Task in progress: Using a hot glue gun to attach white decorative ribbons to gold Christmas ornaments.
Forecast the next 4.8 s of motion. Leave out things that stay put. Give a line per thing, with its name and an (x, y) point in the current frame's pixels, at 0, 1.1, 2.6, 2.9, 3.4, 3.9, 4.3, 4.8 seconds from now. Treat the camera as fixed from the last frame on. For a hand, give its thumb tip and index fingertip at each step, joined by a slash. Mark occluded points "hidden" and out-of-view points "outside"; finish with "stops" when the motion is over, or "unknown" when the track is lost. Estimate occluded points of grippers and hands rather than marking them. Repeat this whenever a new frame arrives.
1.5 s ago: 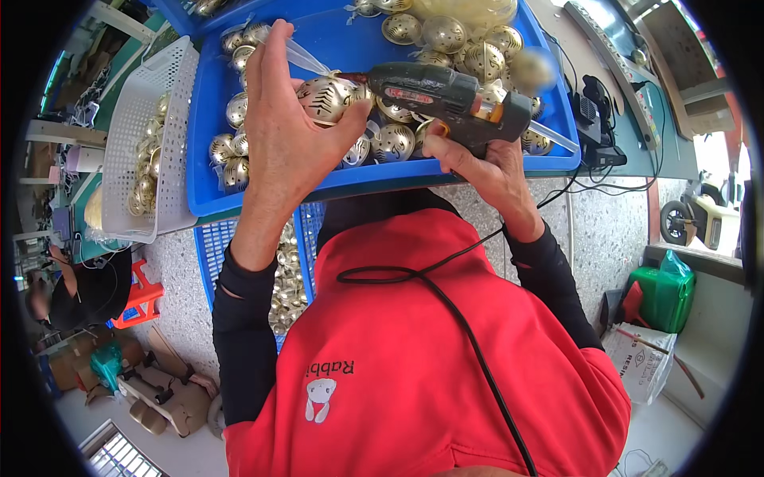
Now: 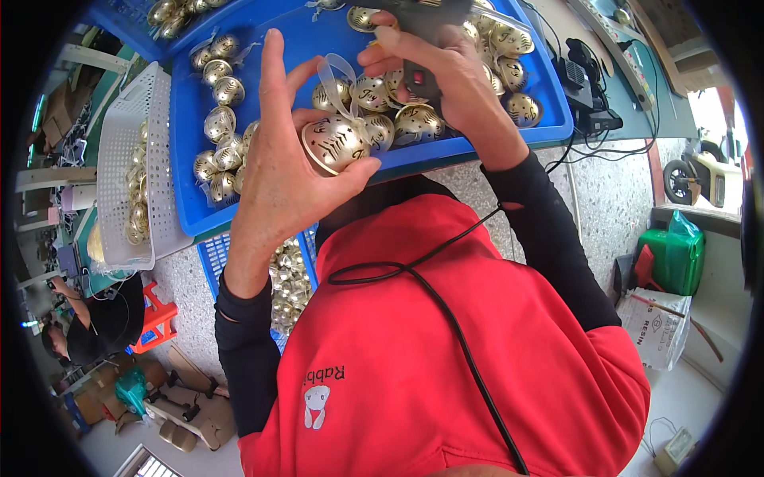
black hot glue gun: (427, 24) (426, 42) (422, 66) (512, 44) (573, 42) (562, 38) (568, 50) (564, 37)
gold bell ornament: (335, 143) (313, 130) (270, 113) (291, 110) outside outside outside outside
left hand: (361, 160)/(273, 34) (356, 126)/(294, 85) (295, 110)/(270, 98) (302, 101)/(302, 103) outside outside outside outside
right hand: (393, 30)/(377, 25) (388, 28)/(394, 13) (403, 111)/(391, 105) (461, 56)/(451, 41) (536, 62)/(530, 44) (525, 65)/(522, 49) (532, 70)/(530, 55) (529, 62)/(528, 45)

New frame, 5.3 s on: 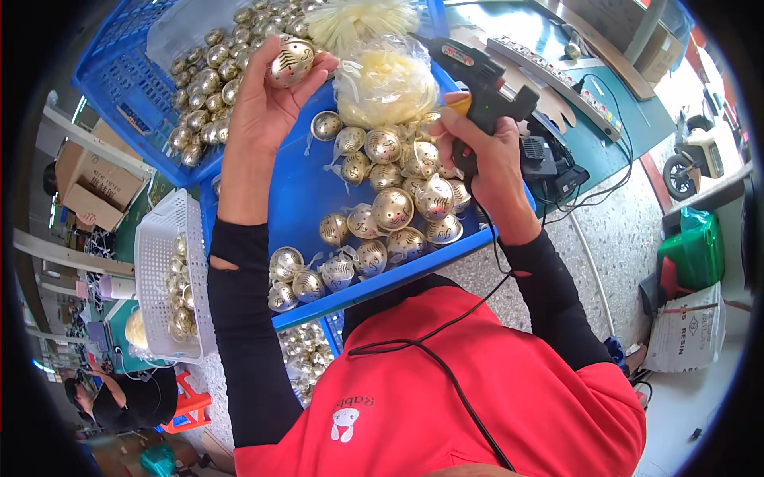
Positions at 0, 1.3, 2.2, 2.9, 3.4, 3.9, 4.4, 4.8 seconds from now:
black hot glue gun: (480, 81) (359, 137) (386, 151) (388, 161) (392, 165) (390, 171) (408, 174) (407, 188)
gold bell ornament: (290, 62) (221, 206) (285, 226) (302, 243) (304, 251) (305, 256) (330, 241) (348, 244)
sheer white ribbon bow: hidden (296, 192) (333, 188) (341, 197) (342, 204) (347, 215) (356, 217) (349, 226)
left hand: (280, 39)/(308, 44) (177, 204)/(232, 176) (245, 217)/(294, 199) (266, 240)/(316, 213) (265, 252)/(317, 218) (274, 269)/(323, 217) (355, 239)/(331, 215) (367, 240)/(347, 223)
right hand: (448, 115)/(444, 103) (322, 185)/(324, 152) (342, 186)/(349, 156) (345, 200)/(353, 169) (354, 205)/(357, 173) (351, 217)/(353, 177) (353, 211)/(361, 193) (346, 220)/(355, 208)

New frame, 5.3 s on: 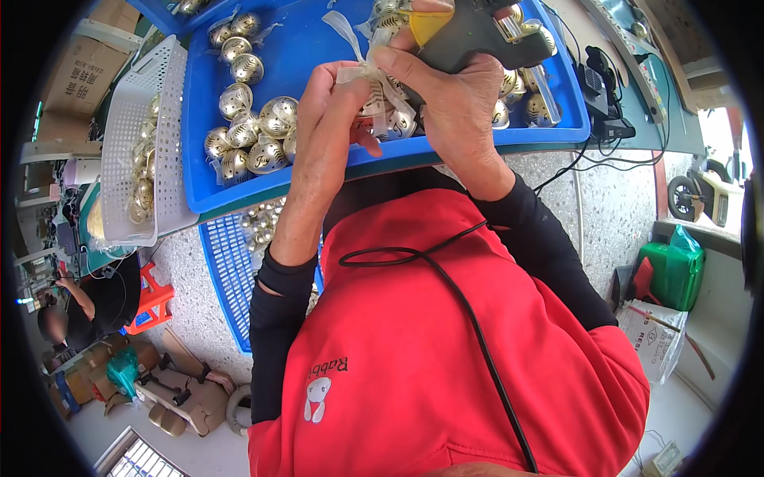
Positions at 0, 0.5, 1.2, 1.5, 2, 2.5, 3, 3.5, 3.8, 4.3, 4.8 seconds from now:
black hot glue gun: (468, 33) (468, 41) (464, 48) (462, 50) (474, 42) (429, 53) (460, 39) (462, 31) (464, 35) (457, 42) outside
gold bell ornament: (368, 98) (369, 97) (369, 105) (369, 104) (315, 85) (310, 75) (238, 82) (126, 129) hidden hidden hidden
sheer white ribbon bow: (371, 76) (369, 74) (363, 82) (359, 86) (310, 60) (308, 42) (229, 55) hidden hidden hidden hidden
gold bell ornament: (235, 50) (235, 50) (235, 50) (235, 50) (235, 50) (235, 50) (235, 50) (235, 50) (235, 50) (243, 35) (316, 39)
left hand: (364, 70)/(366, 72) (347, 61)/(367, 60) (330, 63)/(361, 58) (330, 61)/(352, 56) (228, 63)/(292, 41) (225, 58)/(284, 19) (154, 85)/(216, 47) (93, 132)/(112, 132) (190, 26)/(185, 25) (247, 29)/(234, 28) (325, 75)/(308, 4)
right hand: (383, 47)/(409, 13) (384, 52)/(414, 10) (381, 64)/(409, 18) (379, 64)/(404, 21) (445, 89)/(430, 62) (415, 101)/(403, 90) (453, 82)/(441, 78) (457, 69)/(445, 64) (456, 77)/(445, 69) (450, 81)/(438, 75) (456, 2)/outside

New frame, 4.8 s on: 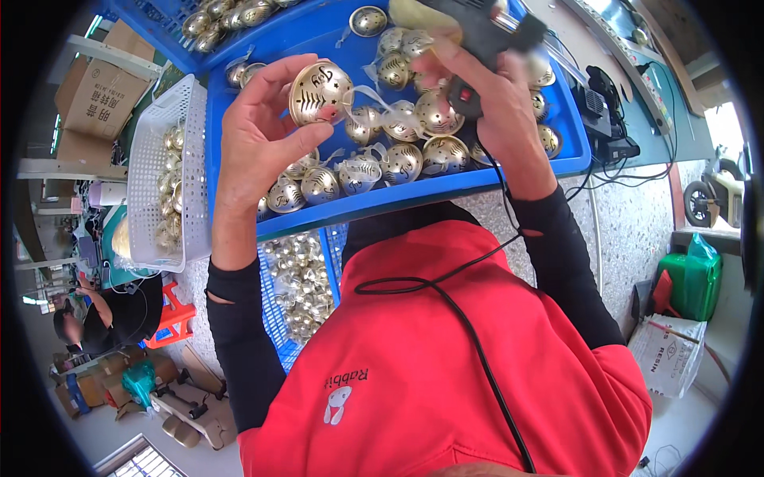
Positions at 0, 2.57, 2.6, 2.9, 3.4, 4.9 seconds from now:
black hot glue gun: (475, 26) (451, 111) (450, 109) (449, 101) (451, 105) (593, 64)
gold bell ornament: (320, 94) (344, 131) (344, 130) (343, 128) (346, 128) outside
left hand: (331, 127)/(311, 58) (356, 131)/(332, 75) (356, 130)/(330, 75) (349, 128)/(329, 73) (357, 124)/(334, 73) outside
right hand: (445, 47)/(429, 38) (451, 148)/(439, 137) (447, 150)/(437, 139) (444, 139)/(441, 133) (445, 143)/(446, 140) (561, 87)/(554, 77)

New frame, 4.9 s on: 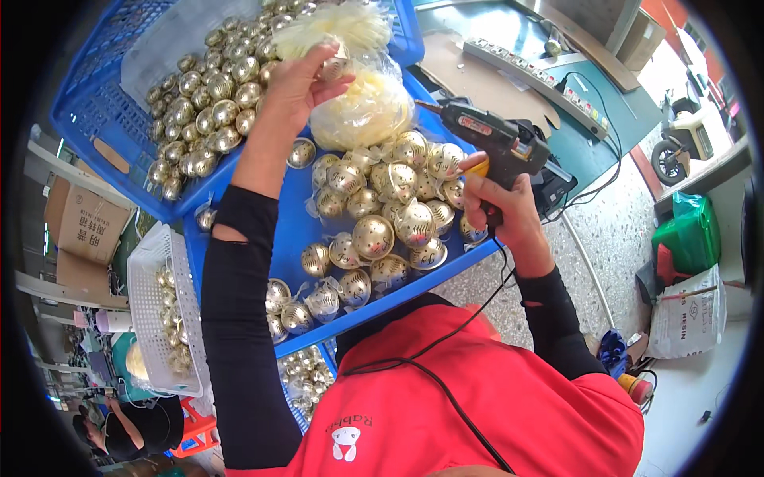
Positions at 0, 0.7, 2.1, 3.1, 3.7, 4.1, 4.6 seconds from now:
black hot glue gun: (495, 137) (471, 126) (337, 167) (297, 203) (320, 205) (310, 240) (337, 231)
gold bell ornament: (333, 66) (273, 116) (246, 255) (298, 277) (302, 276) (309, 275) (271, 274)
sheer white ribbon bow: hidden hidden (287, 218) (302, 262) (302, 263) (298, 274) (269, 258)
left hand: (329, 48)/(334, 54) (246, 106)/(285, 97) (234, 254)/(250, 235) (275, 265)/(303, 246) (282, 263)/(301, 250) (277, 263)/(303, 248) (257, 281)/(265, 251)
right hand: (469, 179)/(463, 169) (444, 167)/(438, 153) (304, 216)/(298, 184) (312, 250)/(319, 208) (296, 249)/(289, 209) (299, 289)/(284, 260) (347, 274)/(338, 262)

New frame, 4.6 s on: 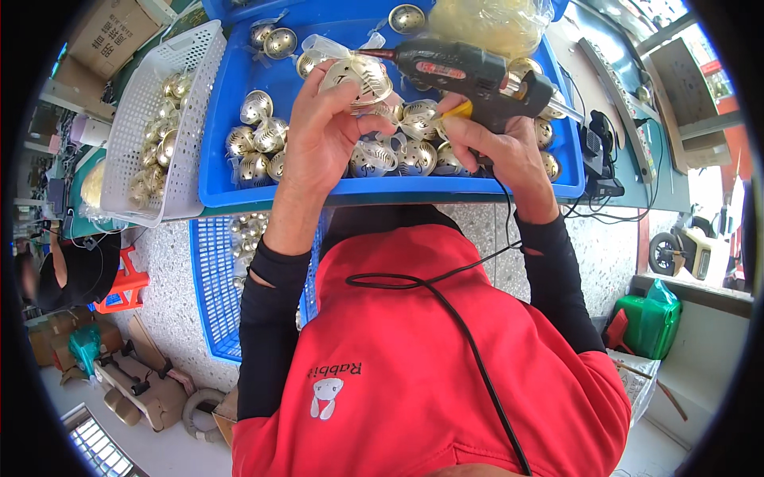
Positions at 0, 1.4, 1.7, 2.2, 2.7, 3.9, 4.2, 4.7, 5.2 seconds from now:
black hot glue gun: (472, 78) (483, 70) (488, 71) (496, 80) (508, 61) (473, 44) (469, 47) (484, 52) (502, 52)
gold bell ornament: (386, 112) (386, 112) (386, 112) (382, 109) (330, 46) (379, 86) (369, 92) (384, 95) (400, 99)
left hand: (342, 78)/(360, 60) (166, 82)/(157, 92) (348, 74)/(351, 66) (393, 119)/(377, 93) (345, 58)/(315, 27) (395, 100)/(372, 63) (393, 107)/(364, 67) (380, 78)/(366, 65) (395, 60)/(386, 62)
right hand: (455, 123)/(445, 108) (466, 108)/(458, 102) (466, 107)/(459, 103) (464, 106)/(453, 103) (462, 77)/(457, 64) (420, 53)/(424, 42) (436, 22)/(430, 25) (443, 34)/(437, 36) (446, 39)/(439, 27)

